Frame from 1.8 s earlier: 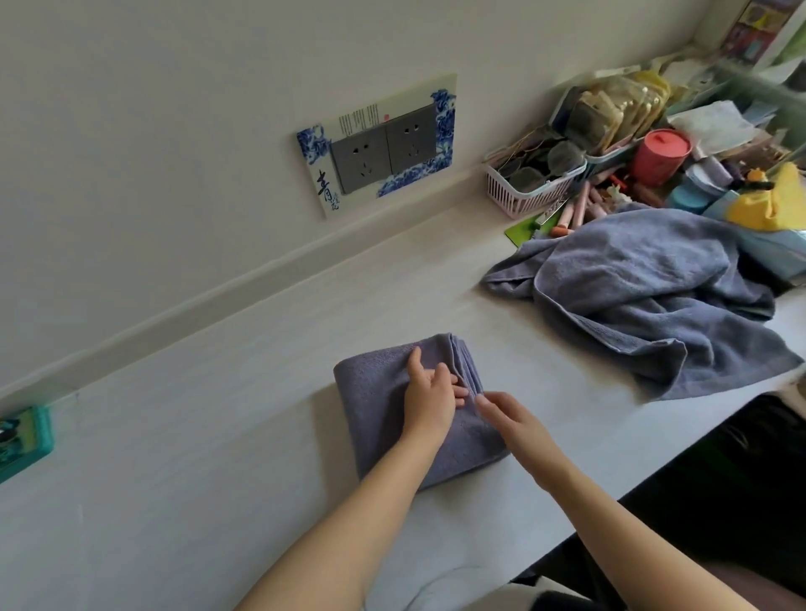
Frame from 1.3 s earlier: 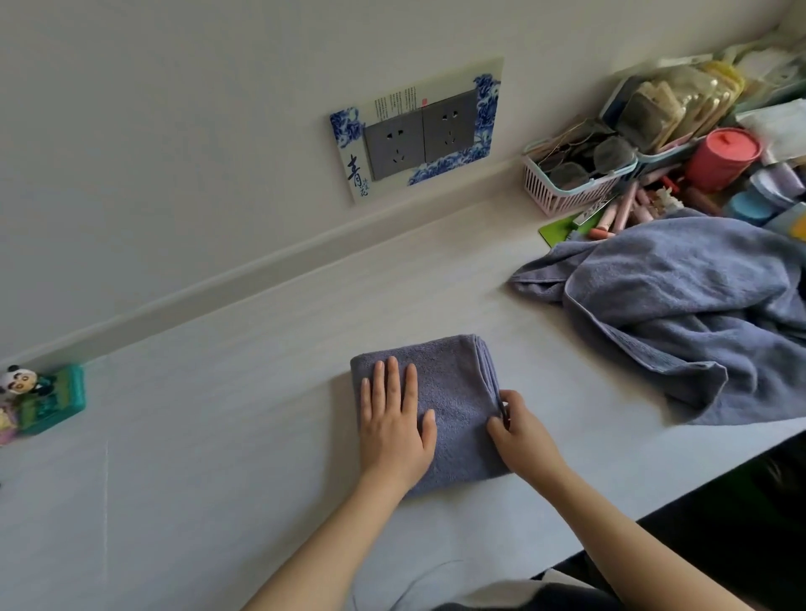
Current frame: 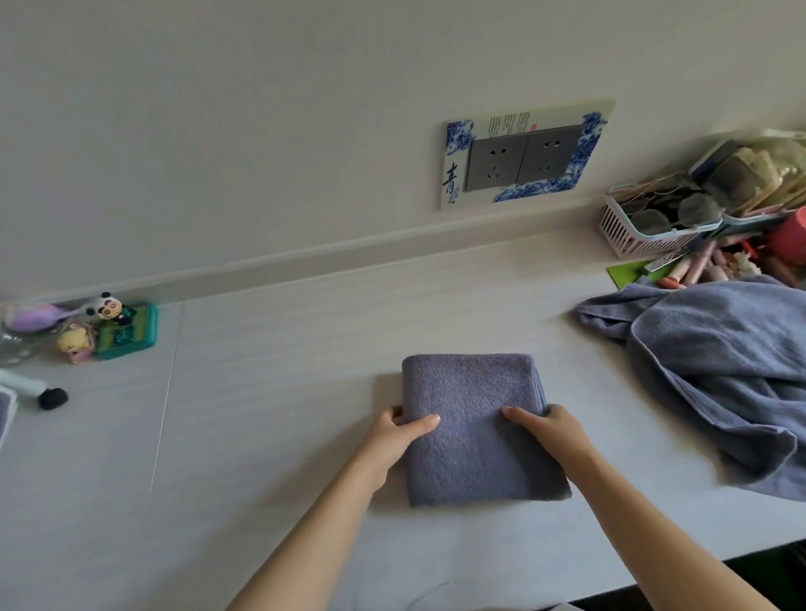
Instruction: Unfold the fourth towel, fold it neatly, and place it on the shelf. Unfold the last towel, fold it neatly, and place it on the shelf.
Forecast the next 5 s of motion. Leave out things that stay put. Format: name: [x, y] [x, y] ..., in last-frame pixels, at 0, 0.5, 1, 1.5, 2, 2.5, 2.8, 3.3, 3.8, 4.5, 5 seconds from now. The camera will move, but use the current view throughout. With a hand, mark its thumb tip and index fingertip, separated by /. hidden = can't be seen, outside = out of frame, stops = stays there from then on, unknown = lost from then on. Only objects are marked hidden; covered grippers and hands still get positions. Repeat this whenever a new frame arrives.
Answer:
folded grey-purple towel: [479, 428] [298, 444] outside outside outside outside outside outside stops
long grey-purple towel: [724, 365] [724, 365] [724, 365] [724, 365] [724, 365] [724, 365] [724, 365] [724, 365] [724, 365] [724, 365] [776, 354]
left hand: [446, 419]/[424, 413] [229, 448]/[252, 440] outside outside outside outside outside outside [68, 319]/[90, 289] [602, 313]/[622, 312] [656, 325]/[663, 327]
right hand: [500, 410]/[525, 422] [313, 426]/[338, 424] outside outside outside outside outside outside [159, 314]/[145, 303] [679, 345]/[676, 337] [700, 367]/[701, 368]

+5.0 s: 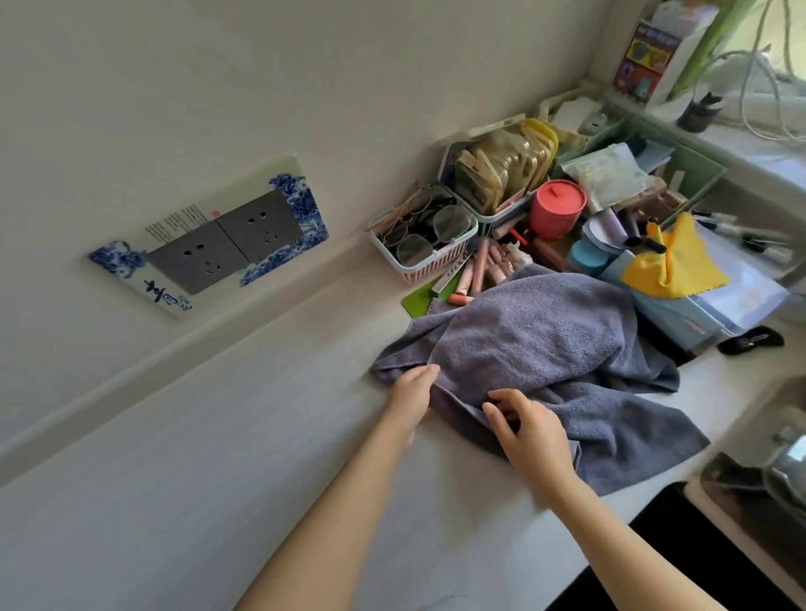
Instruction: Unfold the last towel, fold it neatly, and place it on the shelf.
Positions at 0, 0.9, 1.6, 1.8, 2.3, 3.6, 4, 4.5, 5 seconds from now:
long grey-purple towel: [542, 365] outside outside outside outside [180, 591] [218, 563] outside outside
left hand: [437, 370]/[447, 367] [253, 485]/[278, 491] outside outside outside [226, 472]/[219, 442] [248, 480]/[232, 444] [280, 561]/[261, 512] [362, 578]/[343, 522]
right hand: [483, 404]/[490, 399] [329, 518]/[343, 520] outside outside outside [280, 434]/[286, 427] [339, 439]/[351, 424] [368, 540]/[378, 505] [456, 574]/[456, 482]

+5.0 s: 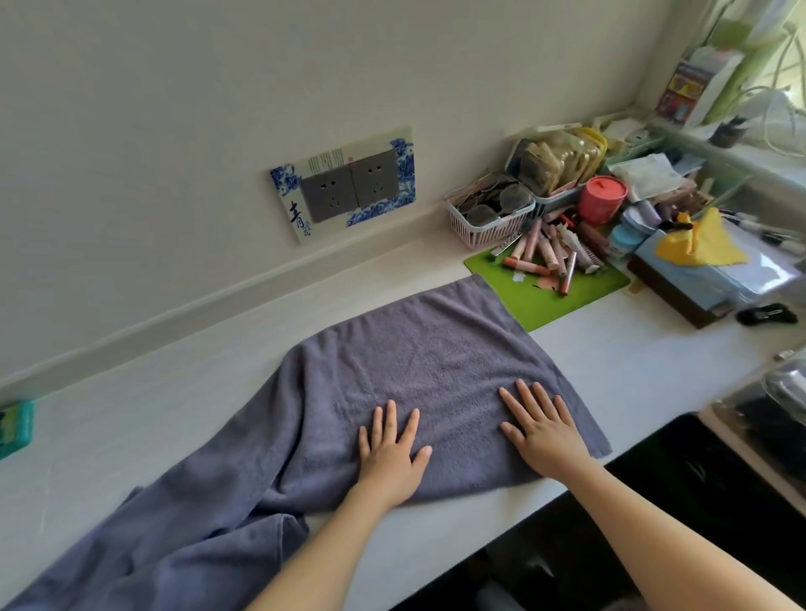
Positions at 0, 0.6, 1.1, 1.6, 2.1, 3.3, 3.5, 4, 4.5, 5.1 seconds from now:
long grey-purple towel: [340, 422] [349, 417] [321, 434] [294, 452] [259, 467] [199, 491] [230, 459] [225, 466] [190, 486] [186, 508]
left hand: [426, 442]/[412, 403] [388, 431]/[379, 412] [184, 526]/[178, 494] [109, 565]/[101, 560] [79, 568]/[70, 580] outside [54, 566]/[32, 542] [65, 594]/[28, 567] outside outside
right hand: [510, 422]/[509, 380] [462, 420]/[455, 394] [285, 484]/[299, 436] [226, 511]/[246, 469] [90, 545]/[85, 525] [106, 428]/[106, 424] [128, 502]/[150, 508] [146, 517]/[185, 491] outside/[176, 583] [116, 587]/[133, 590]

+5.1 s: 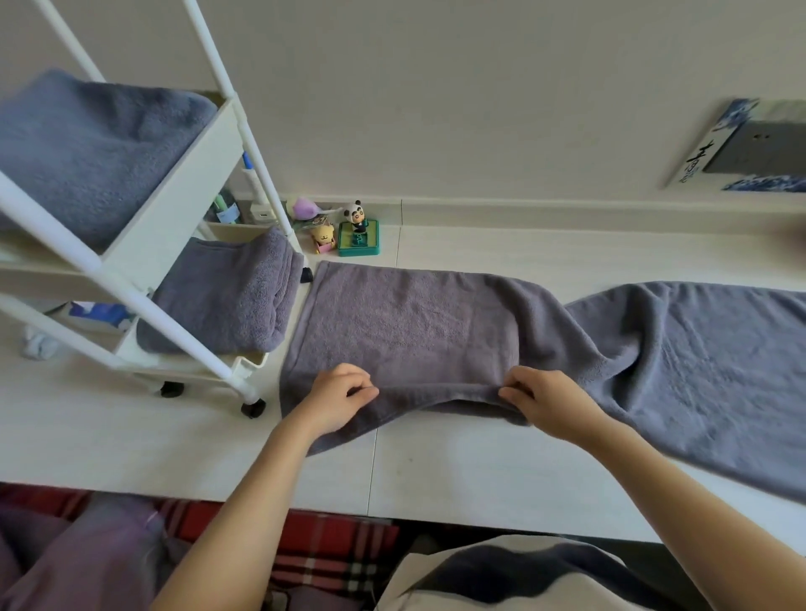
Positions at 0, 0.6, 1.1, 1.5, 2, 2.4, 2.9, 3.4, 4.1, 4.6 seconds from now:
long grey-purple towel: [579, 359] [577, 377] [573, 366] [582, 374] [601, 369] [631, 371] [613, 367] [606, 350] [606, 353] [633, 354]
left hand: [373, 386]/[370, 393] [418, 416]/[396, 371] [413, 395]/[391, 361] [460, 377]/[444, 340] [589, 359]/[555, 325] [558, 347]/[524, 327] [554, 328]/[522, 304] [563, 310]/[525, 289] [523, 336]/[489, 315] [618, 438]/[598, 420]
right hand: [501, 387]/[510, 396] [497, 410]/[486, 373] [486, 387]/[494, 353] [536, 375]/[535, 355] [667, 388]/[672, 364] [737, 376]/[736, 375] [650, 324]/[626, 311] [637, 318]/[620, 304] [665, 352]/[656, 347] [721, 437]/[716, 426]

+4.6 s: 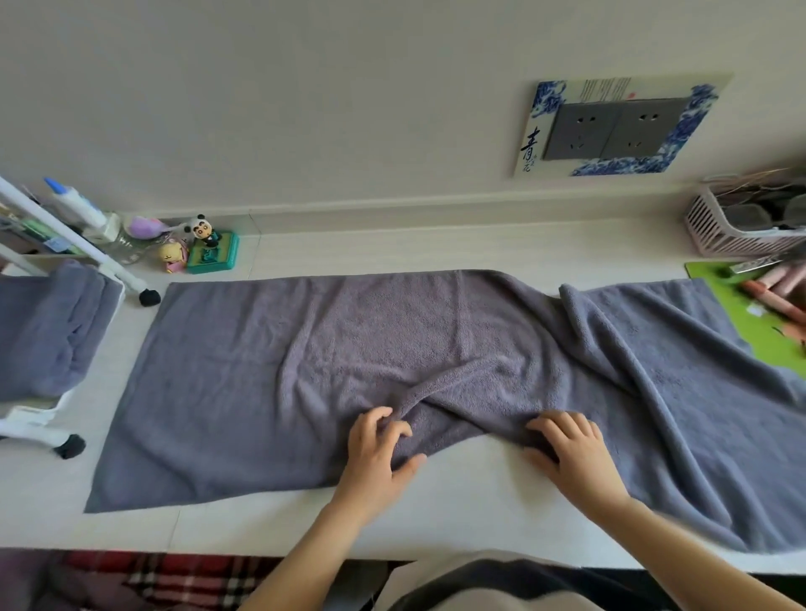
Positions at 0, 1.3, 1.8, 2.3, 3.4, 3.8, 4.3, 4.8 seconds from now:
long grey-purple towel: [447, 365] [456, 403] [451, 401] [495, 397] [647, 415] [664, 416] [707, 388] [381, 387]
left hand: [422, 456]/[408, 437] [403, 419]/[384, 385] [410, 417]/[390, 389] [532, 371]/[513, 326] [771, 342]/[762, 335] [763, 347]/[755, 343] outside/[774, 211] [365, 98]/[382, 128]
right hand: [527, 447]/[533, 433] [507, 433]/[508, 399] [499, 420]/[506, 399] [626, 394]/[631, 372] outside outside outside [428, 240]/[430, 269]

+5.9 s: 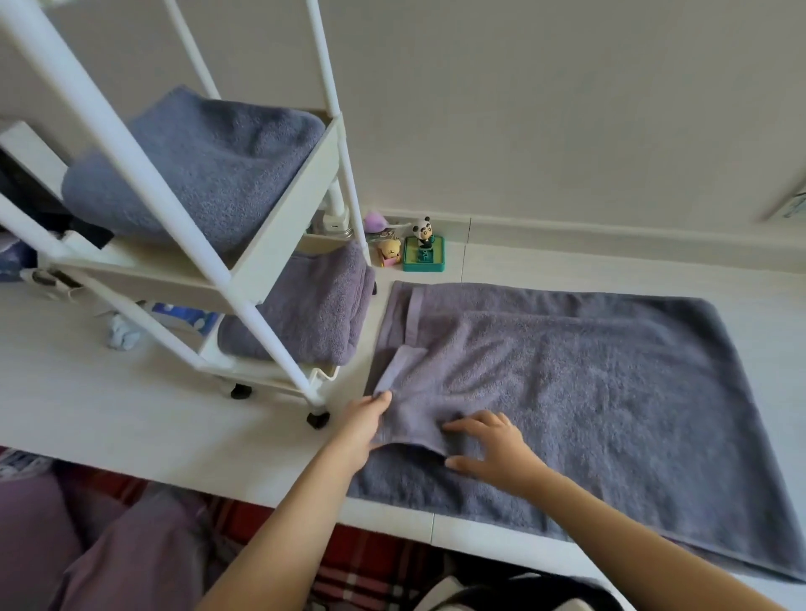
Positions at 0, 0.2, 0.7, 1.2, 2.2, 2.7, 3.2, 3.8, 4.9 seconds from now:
long grey-purple towel: [567, 403] [566, 404] [568, 412] [571, 407] [537, 420] [593, 389] [617, 383] [603, 395] [723, 440]
left hand: [392, 390]/[394, 400] [388, 384]/[397, 394] [405, 340]/[409, 358] [383, 360]/[389, 368] [341, 443]/[334, 454] [434, 435]/[426, 442] [508, 425]/[492, 419] [510, 409]/[495, 376] [574, 447]/[564, 473]
right hand: [446, 459]/[445, 426] [475, 466]/[478, 447] [501, 482]/[507, 447] [526, 458]/[528, 452] [489, 497]/[491, 507] [597, 434]/[610, 436] [608, 445]/[617, 406] [604, 466]/[615, 432] outside

